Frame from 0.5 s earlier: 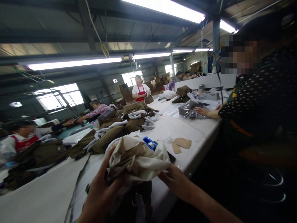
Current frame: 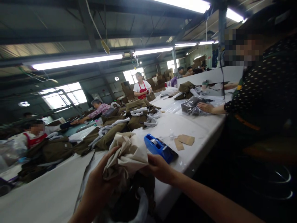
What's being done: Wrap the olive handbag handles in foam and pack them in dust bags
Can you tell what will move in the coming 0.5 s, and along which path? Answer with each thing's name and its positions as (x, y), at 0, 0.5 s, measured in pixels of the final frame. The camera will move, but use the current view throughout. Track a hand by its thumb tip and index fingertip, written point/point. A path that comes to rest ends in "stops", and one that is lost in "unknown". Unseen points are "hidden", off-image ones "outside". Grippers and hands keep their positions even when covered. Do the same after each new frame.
beige paper sheet: (126, 158) (117, 155)
left hand: (120, 170)/(119, 148) (108, 166)/(104, 147)
right hand: (139, 163)/(134, 167) (145, 169)/(143, 167)

